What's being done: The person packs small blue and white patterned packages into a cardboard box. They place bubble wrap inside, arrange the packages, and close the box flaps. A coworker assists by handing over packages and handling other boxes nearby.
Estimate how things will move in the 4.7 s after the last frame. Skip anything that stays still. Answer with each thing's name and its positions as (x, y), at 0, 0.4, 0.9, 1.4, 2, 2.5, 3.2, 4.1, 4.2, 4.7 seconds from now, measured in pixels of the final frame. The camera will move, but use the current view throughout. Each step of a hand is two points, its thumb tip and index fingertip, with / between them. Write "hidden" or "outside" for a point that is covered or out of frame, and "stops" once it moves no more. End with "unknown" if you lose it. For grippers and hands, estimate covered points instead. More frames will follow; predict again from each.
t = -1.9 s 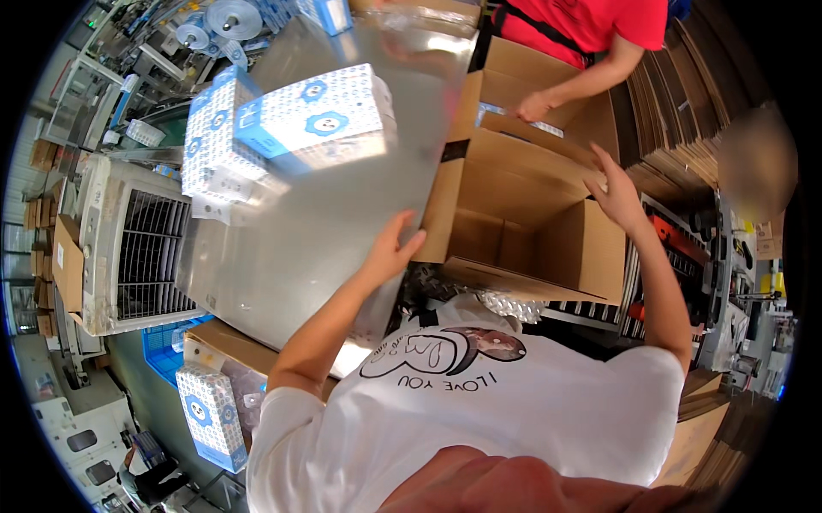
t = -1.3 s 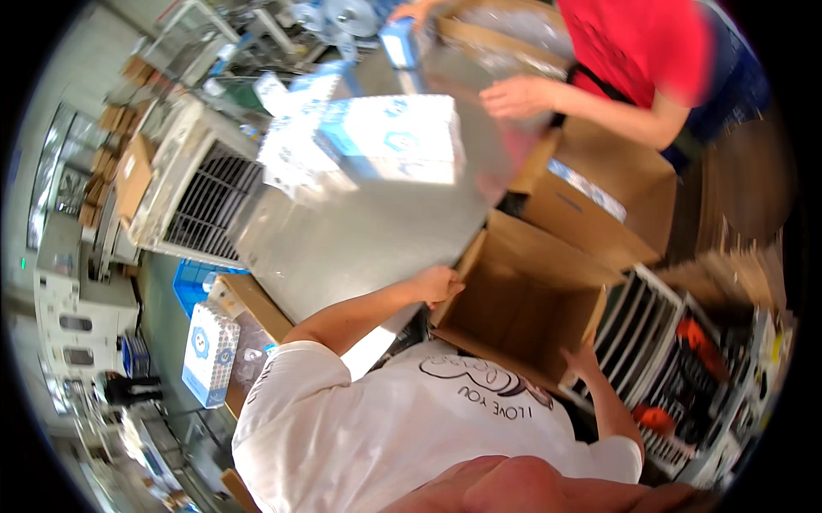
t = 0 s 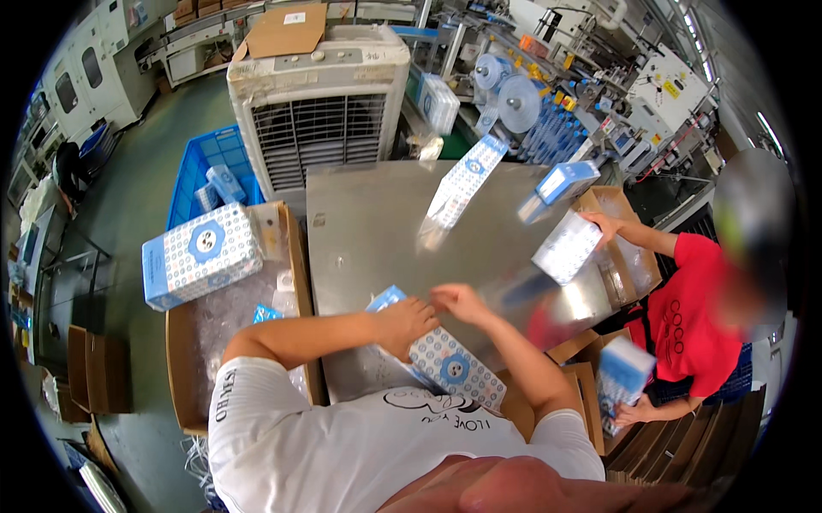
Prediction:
brown cardboard box: (546, 404) (546, 404) (546, 404) (546, 404) (546, 404) (546, 404) (546, 404) (495, 432) (496, 434) (501, 420)
blue and white tissue pack: (439, 355) (427, 339) (397, 182) (489, 231) (537, 474) (469, 451) hidden hidden hidden hidden
blue and white tissue pack: (465, 183) (483, 190) (515, 188) (497, 344) (650, 471) (471, 435) hidden (479, 426) stops
small blue plastic packet: (267, 314) (267, 314) (267, 314) (267, 314) (267, 314) (267, 314) (267, 314) (268, 337) (271, 330) (286, 348)
left hand: (412, 357)/(438, 322) (407, 345)/(426, 317) (382, 213)/(392, 205) (452, 229)/(476, 234) (514, 449)/(541, 451) (433, 436)/(443, 425) (353, 308)/(352, 294) (275, 340)/(255, 330) (282, 345)/(259, 334) (284, 349)/(263, 332)
right hand: (438, 300)/(431, 292) (459, 183)/(486, 174) (481, 214)/(504, 194) (495, 302)/(528, 263) (655, 483)/(695, 467) (452, 447)/(471, 419) (424, 351)/(427, 326) (495, 411)/(510, 395) (496, 410)/(510, 392) (479, 389)/(491, 366)

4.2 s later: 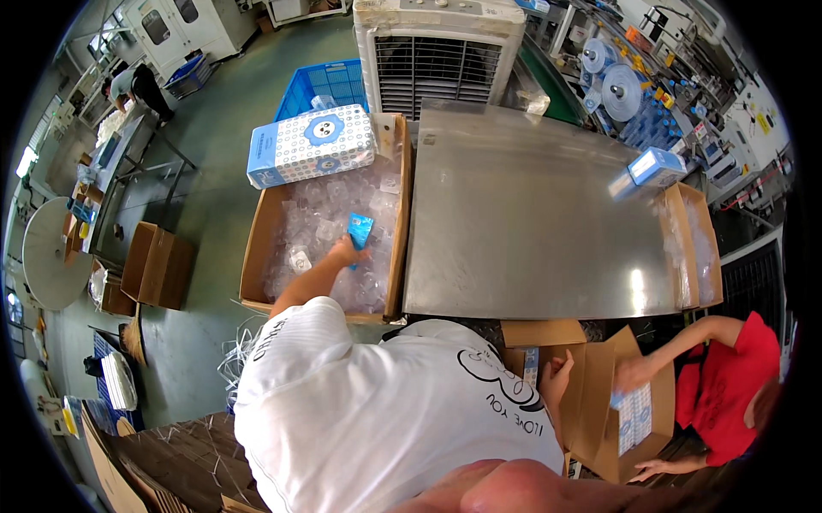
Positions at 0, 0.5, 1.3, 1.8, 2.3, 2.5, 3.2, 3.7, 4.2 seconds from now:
blue and white tissue pack: hidden (529, 55) (529, 55) (587, 164) (560, 215) (516, 244) (520, 155) (494, 169) (585, 218)
blue and white tissue pack: hidden hidden hidden hidden (586, 100) (586, 100) (586, 100) (589, 162) (647, 231)
small blue plastic packet: (358, 233) (370, 252) (307, 226) (317, 213) stops
left hand: (365, 250)/(344, 236) (367, 252)/(350, 233) (292, 221)/(275, 234) (497, 201)/(500, 174) (527, 254)/(561, 216) (517, 264)/(549, 234) (512, 143)/(536, 154) (470, 149)/(499, 158) (554, 209)/(567, 213)
right hand: (549, 364)/(567, 350) (541, 336)/(557, 315) (518, 303)/(529, 275) (605, 212)/(628, 201) (562, 265)/(583, 240) (601, 373)/(626, 361) (562, 383)/(562, 403) (581, 202)/(606, 188) (621, 258)/(659, 234)

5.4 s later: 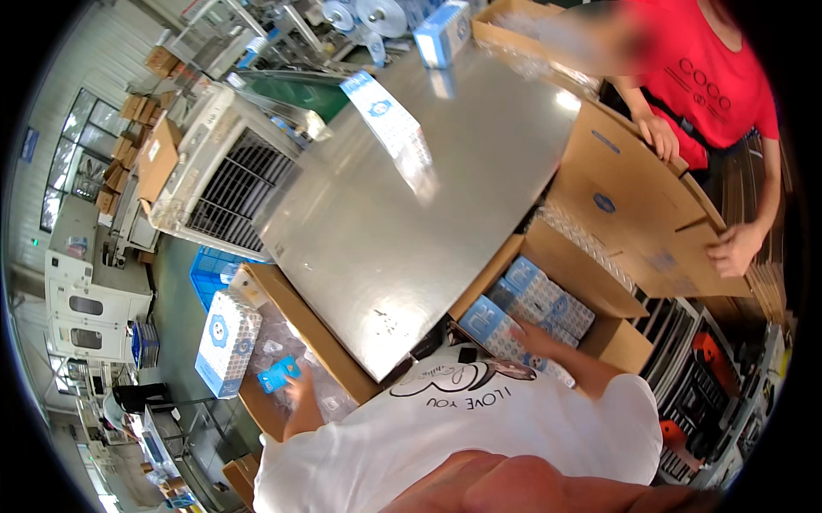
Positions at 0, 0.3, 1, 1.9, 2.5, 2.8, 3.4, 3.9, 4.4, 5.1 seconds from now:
blue and white tissue pack: (388, 122) (388, 122) (388, 122) (386, 117) (381, 241) (316, 230) (420, 194) (533, 326) (449, 336) (449, 336)
blue and white tissue pack: hidden hidden (259, 115) (259, 115) (277, 137) (311, 142) (482, 163) (654, 438) (469, 260) (261, 336)
left hand: (302, 355)/(285, 364) (348, 378)/(342, 380) (445, 273)/(453, 272) (426, 244)/(422, 258) (387, 265)/(395, 215) (324, 250)/(303, 216) (426, 242)/(434, 209) (520, 319)/(549, 295) (433, 252)/(437, 223) (336, 294)/(300, 259)
right hand: (514, 326)/(515, 315) (513, 314)/(514, 305) (473, 283)/(461, 262) (406, 157)/(416, 121) (357, 154)/(357, 128) (397, 164)/(390, 128) (553, 192)/(583, 115) (622, 340)/(675, 292) (562, 278)/(619, 192) (410, 278)/(410, 228)

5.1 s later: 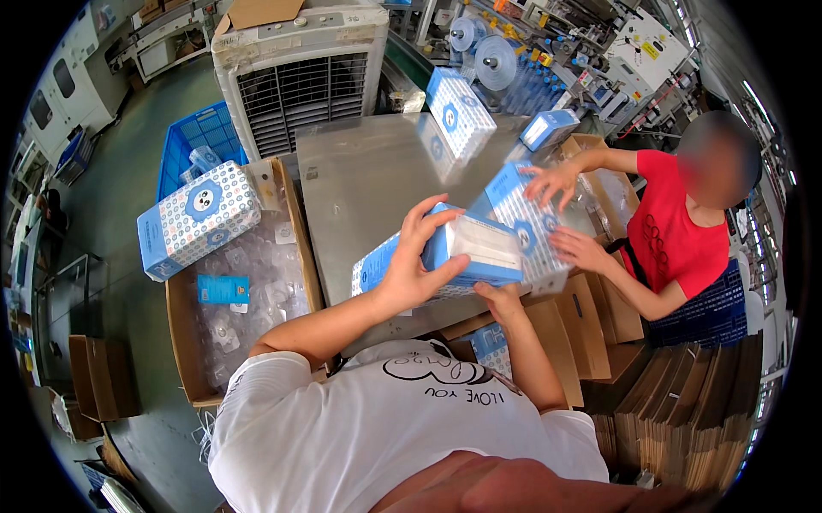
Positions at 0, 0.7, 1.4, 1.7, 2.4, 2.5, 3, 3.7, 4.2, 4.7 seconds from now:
blue and white tissue pack: (443, 256) (444, 271) (436, 260) (435, 252) (438, 252) (439, 249) (433, 237) (388, 260) (124, 66) hidden
left hand: (465, 262)/(459, 213) (451, 212)/(462, 219) (443, 223)/(446, 213) (427, 208)/(431, 202) (422, 206)/(430, 199) (420, 211)/(427, 193) (417, 275)/(402, 243) (390, 277)/(368, 221) (153, 80)/(97, 100) (369, 180)/(366, 174)
right hand: (474, 286)/(481, 248) (478, 243)/(482, 223) (486, 224)/(480, 227) (477, 205)/(463, 205) (471, 228)/(481, 200) (451, 244)/(470, 213) (415, 292)/(437, 250) (386, 338)/(379, 293) (415, 295)/(416, 270) (456, 311)/(456, 290)

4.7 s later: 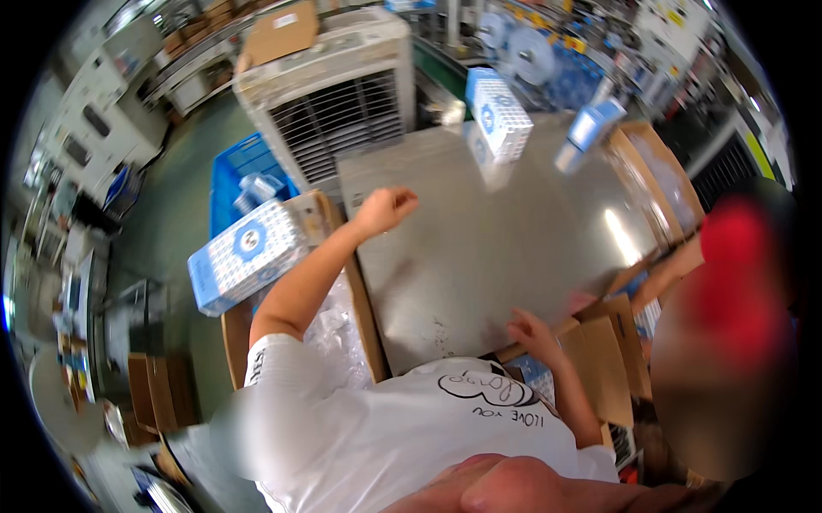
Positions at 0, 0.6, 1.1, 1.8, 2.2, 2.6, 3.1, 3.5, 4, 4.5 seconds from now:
brown cardboard box: (565, 378) (565, 378) (565, 378) (565, 378) (565, 378) (565, 378) (580, 414) (602, 442) (605, 446) (609, 455)
blue and white tissue pack: (533, 378) (533, 378) (533, 378) (543, 403) (516, 412) (527, 412) (544, 413) (544, 413) hidden hidden
blue and white tissue pack: (498, 113) (529, 151) (552, 242) (679, 372) (581, 383) (576, 382) (587, 405) (587, 405) (587, 405) hidden
left hand: (412, 206)/(408, 199) (448, 319)/(456, 274) (432, 318)/(446, 275) (530, 389)/(566, 375) (527, 401)/(555, 388) (537, 390)/(566, 376) (555, 337)/(544, 319) (567, 425)/(585, 397) (559, 417)/(581, 398) (579, 401)/(586, 379)
right hand: (509, 332)/(510, 310) (539, 182)/(556, 163) (543, 240)/(576, 206) (662, 421)/(711, 407) (588, 427)/(615, 408) (568, 394)/(584, 365) (587, 477)/(581, 482) (559, 437)/(578, 433) (610, 441)/(636, 436) (595, 449)/(612, 444)

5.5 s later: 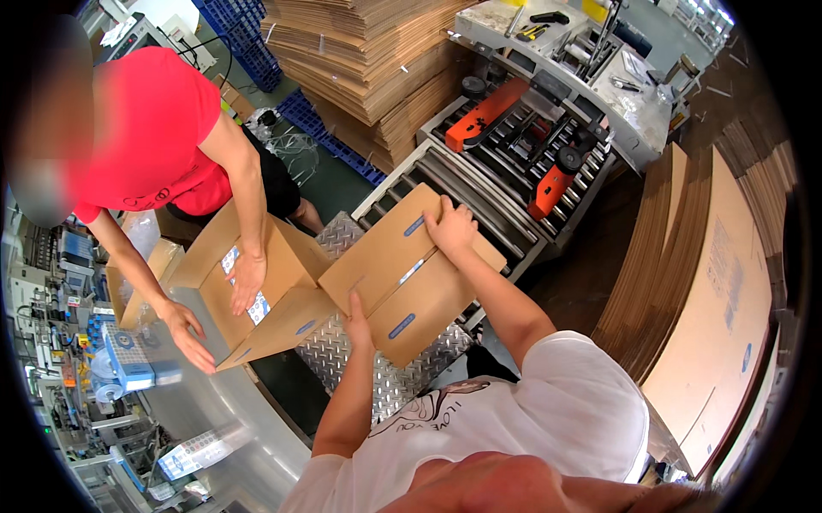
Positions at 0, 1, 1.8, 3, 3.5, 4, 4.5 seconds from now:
brown cardboard box: (411, 273) (509, 148) (524, 202) hidden hidden hidden hidden
brown cardboard box: (713, 308) (713, 308) (717, 321) (371, 390) (407, 378) (320, 378) (325, 403)
left hand: (351, 297)/(343, 294) (460, 168)/(436, 176) (422, 367)/(421, 358) (252, 426)/(241, 414) (305, 453)/(310, 440) (319, 422)/(312, 409) (308, 413)/(255, 403)
right hand: (424, 217)/(445, 198) (477, 156)/(482, 132) (640, 366)/(656, 343) (447, 346)/(462, 326) (522, 323)/(556, 281) (389, 411)/(358, 361) (335, 362)/(278, 351)

